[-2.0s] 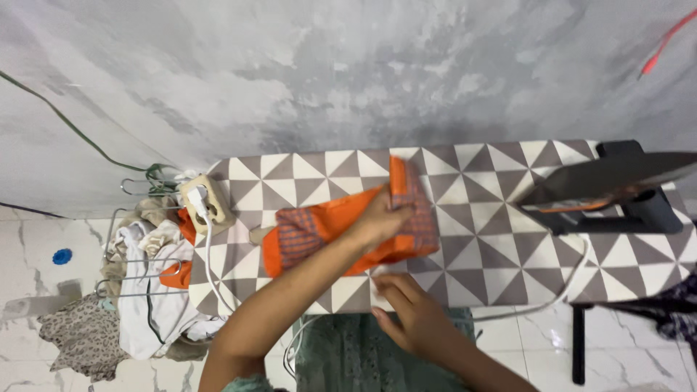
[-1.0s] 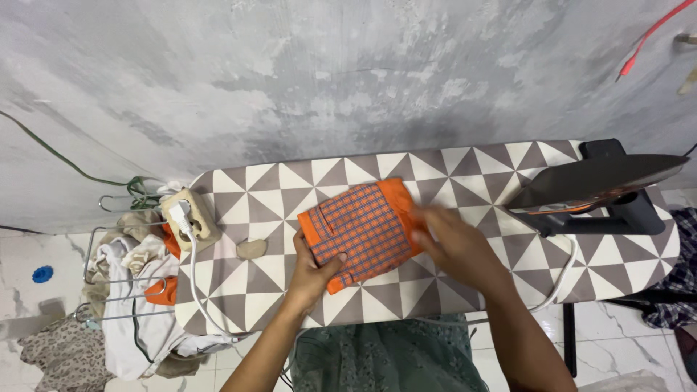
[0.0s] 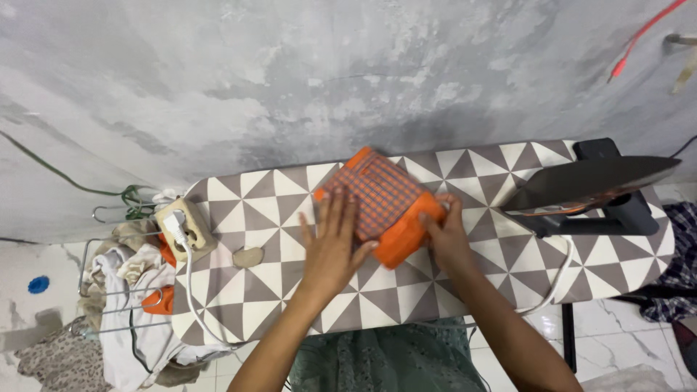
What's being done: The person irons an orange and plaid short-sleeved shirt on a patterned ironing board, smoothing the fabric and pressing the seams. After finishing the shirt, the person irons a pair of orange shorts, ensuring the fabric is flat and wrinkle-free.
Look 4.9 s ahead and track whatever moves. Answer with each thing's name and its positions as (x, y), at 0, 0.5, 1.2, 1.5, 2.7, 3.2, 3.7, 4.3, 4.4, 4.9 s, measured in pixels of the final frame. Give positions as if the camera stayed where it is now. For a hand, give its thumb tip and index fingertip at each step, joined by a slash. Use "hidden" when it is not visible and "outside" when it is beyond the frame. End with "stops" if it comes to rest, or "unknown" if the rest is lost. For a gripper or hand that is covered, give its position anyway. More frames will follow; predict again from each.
black and orange clothes iron: (589, 196) (589, 196) (453, 224) (435, 226) (420, 208) (470, 206) (422, 186) (386, 209) (385, 208) (390, 220)
left hand: (378, 246)/(351, 197) (389, 237)/(372, 194) (389, 245)/(350, 183) (389, 246)/(347, 187) (390, 248)/(349, 189) (390, 248)/(348, 190) (389, 247)/(348, 188) (322, 180)/(317, 183) stops
right hand: (423, 216)/(435, 200) (583, 240)/(635, 239) (450, 211)/(474, 189) (421, 204)/(436, 183) (406, 179)/(422, 159) (450, 175)/(466, 151) (399, 157)/(409, 132) (358, 183)/(362, 161) (356, 180)/(362, 157) (359, 198)/(361, 171)

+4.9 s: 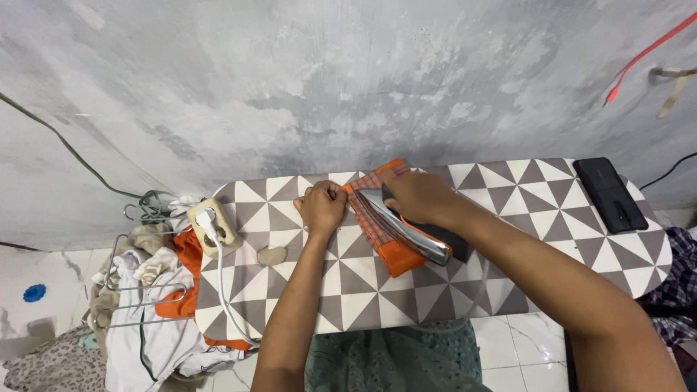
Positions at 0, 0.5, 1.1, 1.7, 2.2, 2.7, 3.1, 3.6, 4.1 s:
orange and plaid shirt: (383, 229) (383, 229) (383, 229) (383, 229) (383, 229) (400, 213) (394, 197) (395, 195) (389, 222)
black and orange clothes iron: (414, 225) (412, 231) (434, 253) (527, 213) (572, 207) (579, 210) stops
left hand: (342, 192)/(340, 196) (340, 191)/(338, 196) (340, 192)/(338, 196) (397, 226)/(391, 191) (409, 266)/(412, 231) (390, 274)/(397, 239) (371, 251)/(348, 220) (343, 201)/(371, 182) (364, 229)/(321, 209)
right hand: (385, 204)/(386, 180) (387, 221)/(389, 193) (410, 273)/(398, 255) (538, 191)/(555, 193) (624, 223)/(605, 222) (468, 263)/(455, 240) (429, 213)/(424, 198) (441, 209)/(438, 184) (522, 289)/(537, 275)

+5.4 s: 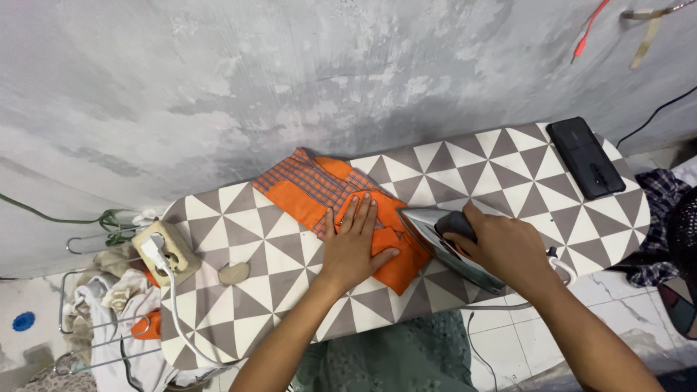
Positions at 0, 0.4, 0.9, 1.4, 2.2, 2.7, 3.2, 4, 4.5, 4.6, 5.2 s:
orange and plaid shirt: (346, 207) (346, 207) (346, 207) (346, 207) (346, 207) (346, 207) (346, 207) (346, 207) (350, 211) (349, 213) (362, 217)
black and orange clothes iron: (463, 245) (439, 225) (458, 243) (473, 267) (408, 273) (430, 295) (399, 269) (535, 182) (568, 180) (567, 180) (553, 187)
left hand: (398, 253)/(371, 203) (397, 255)/(366, 203) (397, 254)/(364, 202) (349, 234)/(329, 196) (329, 229)/(327, 198) (329, 229)/(325, 197) (329, 228)/(325, 197) (329, 226)/(305, 201) (281, 189)/(255, 179) (283, 184)/(258, 173) (305, 205)/(268, 162)
right hand: (447, 239)/(474, 223) (424, 214)/(448, 197) (443, 229)/(471, 216) (472, 273)/(494, 253) (401, 299)/(405, 280) (409, 314)/(421, 287) (381, 297)/(390, 272) (585, 172)/(571, 190) (631, 207)/(593, 196) (617, 213)/(611, 201) (396, 236)/(397, 211)

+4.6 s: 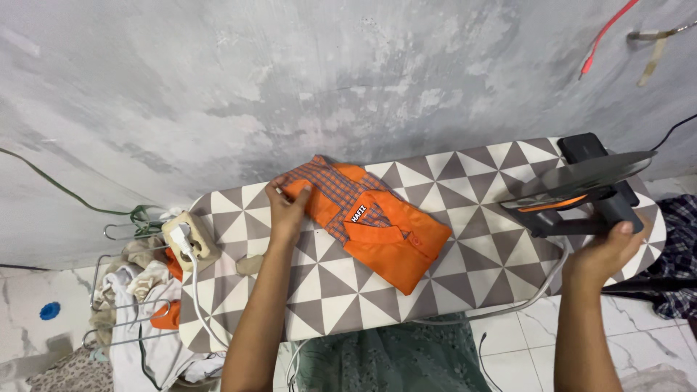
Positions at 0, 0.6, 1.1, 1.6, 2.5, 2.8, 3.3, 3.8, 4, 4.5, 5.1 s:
orange and plaid shirt: (365, 220) (378, 222) (386, 232) (371, 223) (391, 237) (389, 233) (381, 240) (279, 242) (180, 282) (123, 284) (129, 268)
black and orange clothes iron: (578, 197) (564, 200) stops
left hand: (306, 186)/(284, 175) (327, 205)/(298, 162) (341, 215)/(351, 195) (306, 184)/(319, 177) (334, 209)/(353, 215) (346, 238)/(331, 216) (331, 217)/(312, 193) (259, 275)/(258, 241) (170, 303)/(128, 274) (98, 294)/(74, 267) (79, 308)/(35, 315)
right hand: (626, 229)/(621, 219) (412, 237)/(414, 213) (404, 233)/(401, 219) (360, 222)/(337, 202) (376, 209)/(376, 197) (390, 194)/(400, 173) (385, 218)/(373, 189) (283, 219)/(265, 187) (219, 251)/(200, 224) (210, 247)/(197, 240) (216, 254)/(205, 251)

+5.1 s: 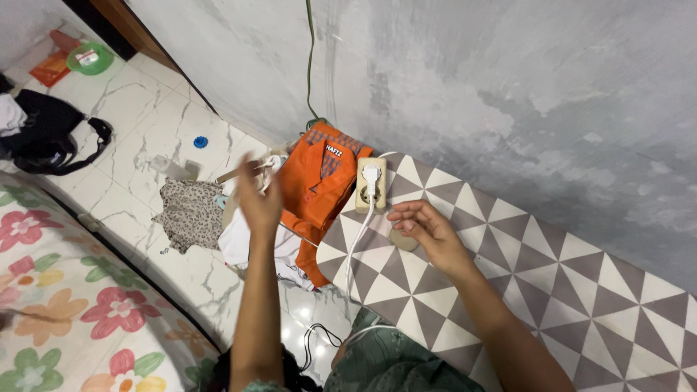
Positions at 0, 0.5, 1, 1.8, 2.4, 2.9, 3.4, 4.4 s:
orange shorts: (308, 256) (320, 273) (276, 248) (552, 244) (563, 250) (604, 280) outside outside
left hand: (273, 172)/(248, 154) (324, 237)/(301, 227) (249, 241)/(244, 228) (507, 214)/(523, 194) (583, 326)/(609, 237) (626, 302)/(663, 289) outside outside
right hand: (405, 222)/(396, 211) (412, 230)/(402, 218) (439, 240)/(429, 227) (602, 254)/(574, 226) (584, 284)/(609, 255) outside outside outside

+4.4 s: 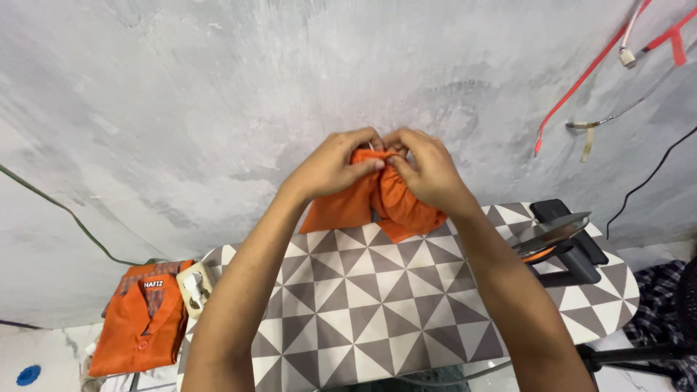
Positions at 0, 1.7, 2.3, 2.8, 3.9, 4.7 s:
orange shorts: (376, 198) (441, 76) (341, 288) (330, 283) (319, 301) (349, 297)
left hand: (381, 164)/(378, 153) (338, 34)/(304, 23) (264, 322)/(221, 302) (253, 324)/(216, 303) (254, 385)/(228, 384) (279, 354)/(265, 352)

